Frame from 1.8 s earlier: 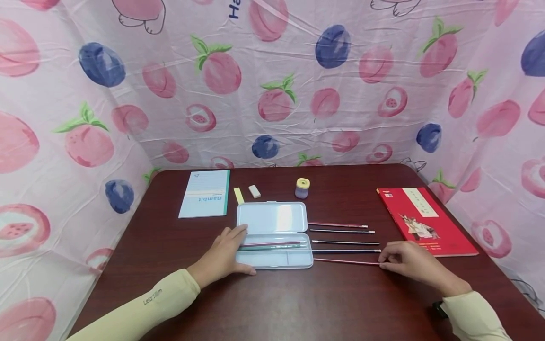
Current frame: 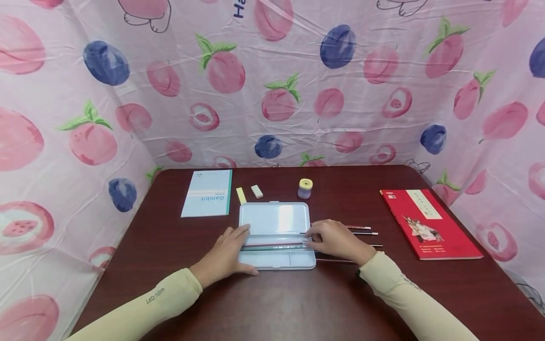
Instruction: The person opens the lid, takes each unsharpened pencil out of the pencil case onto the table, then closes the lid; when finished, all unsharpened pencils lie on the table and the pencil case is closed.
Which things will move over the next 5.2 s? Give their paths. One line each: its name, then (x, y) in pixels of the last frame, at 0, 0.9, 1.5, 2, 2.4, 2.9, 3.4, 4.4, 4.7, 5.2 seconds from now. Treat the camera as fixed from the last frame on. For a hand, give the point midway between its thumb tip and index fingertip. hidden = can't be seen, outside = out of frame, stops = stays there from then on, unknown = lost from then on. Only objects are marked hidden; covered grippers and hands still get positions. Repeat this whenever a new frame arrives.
red pencil: (275, 244) (275, 245) (275, 245) (275, 244) (276, 244) (288, 248) (314, 251) (346, 273) (351, 274) (351, 276)
right hand: (310, 244) (305, 246) (307, 246) (306, 244) (310, 243) (326, 249) (348, 254) (380, 272) (384, 276) (383, 277)

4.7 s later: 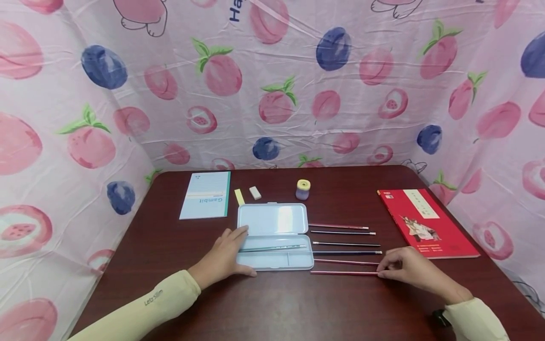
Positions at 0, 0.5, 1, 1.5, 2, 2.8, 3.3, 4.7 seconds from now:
green pencil: (272, 248) (272, 248) (272, 248) (272, 248) (272, 248) (272, 248) (273, 248) (311, 233)
right hand: (382, 275) (381, 276) (370, 261) (327, 244) (305, 242) (305, 246) (305, 245) (345, 236)

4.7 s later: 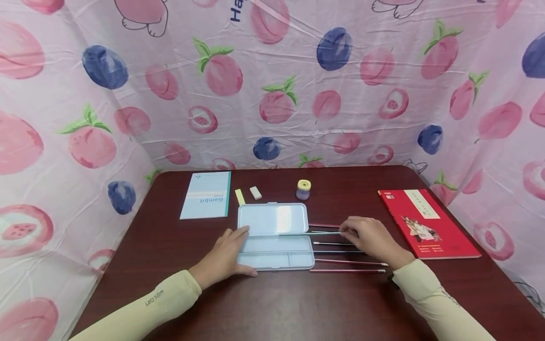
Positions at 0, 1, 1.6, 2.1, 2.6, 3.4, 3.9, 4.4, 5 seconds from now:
green pencil: (312, 233) (333, 219) stops
right hand: (345, 236) (365, 225) (369, 223) (363, 223) (361, 221) (307, 246) (303, 246) stops

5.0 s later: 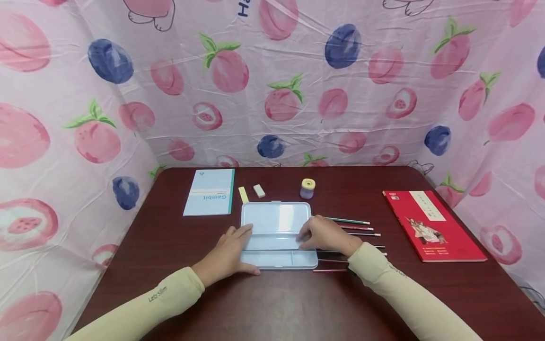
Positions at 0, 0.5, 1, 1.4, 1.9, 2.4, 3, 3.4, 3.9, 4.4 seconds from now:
dark gray pencil: (274, 250) (274, 248) (275, 246) (279, 244) (303, 251) (321, 266) (336, 276) (338, 277) stops
right hand: (304, 246) (304, 247) (306, 245) (309, 242) (336, 253) (355, 267) (369, 278) (369, 281) (360, 267) (315, 212)

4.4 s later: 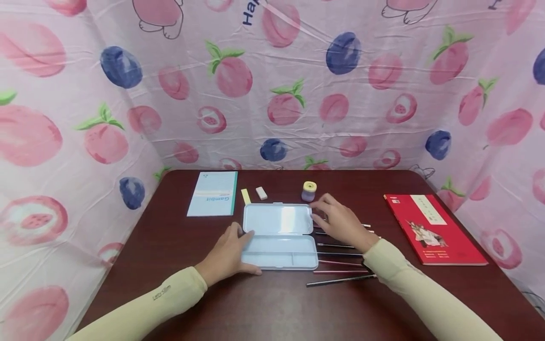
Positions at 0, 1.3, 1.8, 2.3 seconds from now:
left hand: (263, 252) (257, 241) (262, 248) (261, 249)
right hand: (316, 213) (313, 228) (314, 250) (309, 246)

